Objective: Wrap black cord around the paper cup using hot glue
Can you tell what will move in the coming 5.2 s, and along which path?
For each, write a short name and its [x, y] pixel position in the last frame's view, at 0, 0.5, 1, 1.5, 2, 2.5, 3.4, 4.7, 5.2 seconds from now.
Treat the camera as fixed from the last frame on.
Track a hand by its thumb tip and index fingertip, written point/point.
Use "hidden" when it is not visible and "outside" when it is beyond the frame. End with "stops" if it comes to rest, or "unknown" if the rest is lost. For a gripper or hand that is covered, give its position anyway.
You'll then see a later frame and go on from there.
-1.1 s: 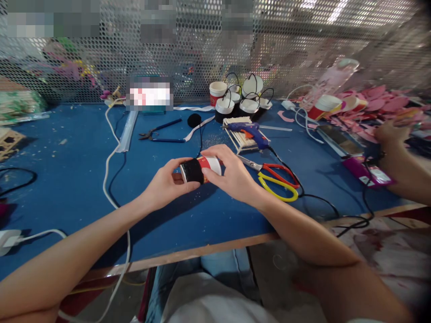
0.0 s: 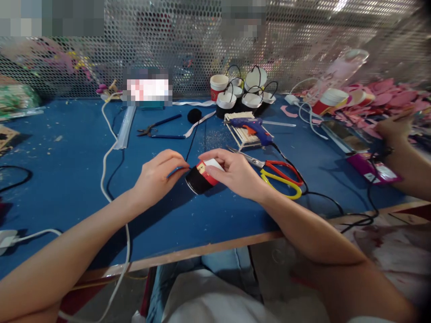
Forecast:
red and white paper cup wrapped in black cord: [203, 176] [205, 181] [203, 165] [208, 178] [216, 199] [216, 199] [201, 163] stops
blue hot glue gun: [255, 127] [255, 127] [255, 127] [255, 127] [255, 127] [255, 124] [248, 144] [243, 168] [243, 172]
black cord: [191, 144] [191, 143] [199, 136] [203, 138] [203, 141] [200, 134] stops
left hand: [187, 167]/[190, 167] [183, 165]/[187, 168] [195, 173]/[189, 152] [198, 191]/[203, 167] [206, 193]/[207, 181] [202, 187]/[210, 164] [194, 172]/[190, 154] [193, 165]/[188, 157] [193, 166]/[188, 157]
right hand: [208, 169]/[200, 160] [208, 170]/[199, 168] [211, 160]/[202, 154] [204, 167]/[203, 164] [201, 152]/[201, 151] [242, 125]/[241, 131] [238, 156]/[235, 151] [239, 174]/[241, 178] [238, 178]/[246, 180]

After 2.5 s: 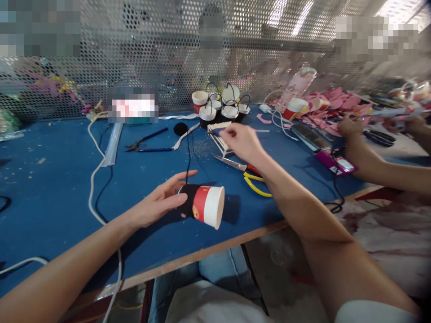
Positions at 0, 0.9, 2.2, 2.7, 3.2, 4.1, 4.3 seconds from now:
red and white paper cup wrapped in black cord: [203, 204] [188, 172] [187, 174] [187, 173] [188, 176] [192, 179] [192, 179]
blue hot glue gun: [232, 134] [224, 151] [221, 171] [222, 175] [223, 168] [222, 162] [222, 163]
left hand: [188, 194]/[196, 172] [182, 181]/[177, 164] [181, 175]/[176, 167] [181, 176]/[176, 167] [183, 181]/[179, 165] [185, 190]/[185, 166] [185, 191]/[185, 166]
right hand: [222, 135]/[222, 140] [220, 162]/[218, 158] [222, 179]/[224, 182] [222, 182]/[229, 183] [224, 177]/[223, 180] [224, 171]/[223, 178] [224, 169]/[223, 176]

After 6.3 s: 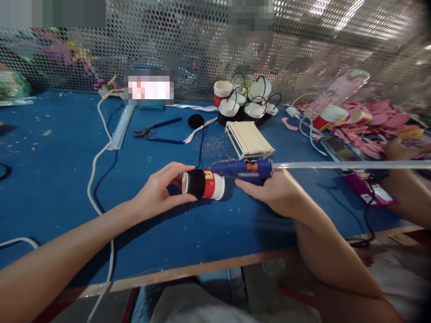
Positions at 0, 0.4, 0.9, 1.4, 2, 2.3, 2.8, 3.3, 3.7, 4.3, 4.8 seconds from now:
red and white paper cup wrapped in black cord: [203, 184] [203, 184] [204, 184] [206, 188] [208, 199] [210, 200] [212, 203] [215, 201] stops
blue hot glue gun: [245, 170] [260, 128] [251, 133] [256, 137] stops
black cord: [201, 148] [201, 148] [201, 148] [210, 145] [225, 163] [224, 165] [222, 165] [215, 159] [210, 155] stops
left hand: [193, 199]/[196, 170] [195, 196]/[194, 166] [194, 198]/[192, 164] [196, 202]/[199, 175] [199, 198]/[197, 186] [201, 200]/[197, 189] [202, 207]/[199, 190] [200, 216]/[200, 185] [201, 219]/[205, 186] [201, 218]/[207, 188] [198, 218]/[206, 185]
right hand: [240, 180]/[242, 184] [257, 137]/[257, 144] [250, 133]/[252, 137] [207, 164]/[205, 166] [228, 142]/[230, 154] [230, 136]/[231, 150] [225, 137]/[228, 150] [211, 151]/[217, 162] [204, 166]/[213, 174] [204, 172]/[213, 178] [203, 174]/[213, 181]

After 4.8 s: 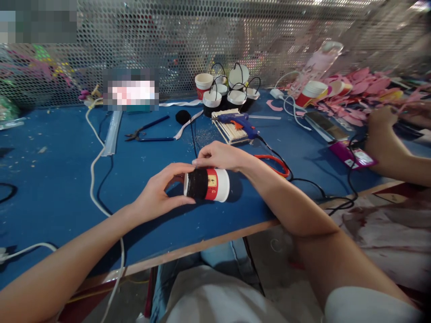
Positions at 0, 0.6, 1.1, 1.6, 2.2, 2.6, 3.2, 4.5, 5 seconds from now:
red and white paper cup wrapped in black cord: [207, 184] [187, 158] [190, 163] [198, 177] [199, 176] [200, 178] [197, 173] [194, 167] [193, 168]
blue hot glue gun: [241, 122] [241, 122] [241, 122] [241, 122] [233, 119] [237, 121] [238, 121] [230, 148] [231, 155]
black cord: [194, 144] [186, 132] [186, 132] [191, 141] stops
left hand: [193, 202]/[195, 171] [176, 165]/[177, 152] [185, 178]/[182, 156] [190, 188]/[192, 165] [192, 191]/[189, 167] [191, 193]/[189, 165] [189, 187]/[189, 163] [184, 181]/[187, 161] [185, 182]/[188, 160]
right hand: [193, 163]/[204, 168] [196, 160]/[199, 164] [197, 160]/[201, 150] [207, 142]/[190, 153] [224, 119]/[218, 125] [207, 134]/[203, 147] [244, 125]/[245, 123] [224, 163]/[237, 170] [227, 170]/[245, 181]

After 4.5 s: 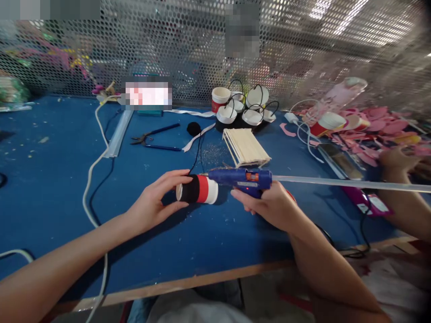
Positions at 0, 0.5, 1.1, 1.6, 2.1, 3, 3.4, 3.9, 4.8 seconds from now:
blue hot glue gun: [242, 179] [241, 185] [244, 189] [243, 192] [244, 195] [243, 202] [246, 195] stops
right hand: [233, 192]/[244, 202] [234, 200]/[251, 215] [234, 201]/[245, 206] [236, 206]/[242, 206] [239, 206]/[239, 207] [241, 208]/[237, 213] [240, 206]/[241, 207] [240, 204]/[246, 207] [241, 209]/[245, 209]

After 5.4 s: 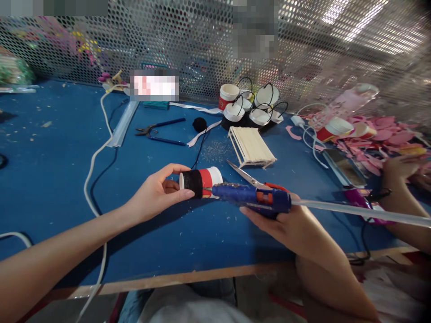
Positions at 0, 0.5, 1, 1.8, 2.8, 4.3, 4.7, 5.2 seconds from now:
red and white paper cup wrapped in black cord: [201, 183] [204, 190] [203, 187] [206, 197] [206, 201] [207, 204] [210, 206] [211, 209]
blue hot glue gun: [255, 197] [253, 188] [259, 149] [262, 147] stops
black cord: [201, 149] [201, 149] [201, 149] [204, 154] [224, 172] [210, 158] [213, 158] [214, 159]
left hand: [193, 193]/[190, 173] [193, 207]/[199, 180] [192, 201]/[197, 179] [193, 210]/[202, 189] [197, 210]/[198, 185] [200, 210]/[199, 186] [199, 217]/[201, 191] [197, 221]/[207, 195]
right hand: [247, 207]/[244, 208] [243, 200]/[259, 217] [252, 162]/[255, 159] [205, 166]/[208, 183] [224, 161]/[228, 170] [207, 177]/[215, 186] [209, 180]/[215, 187] [208, 181]/[213, 187]

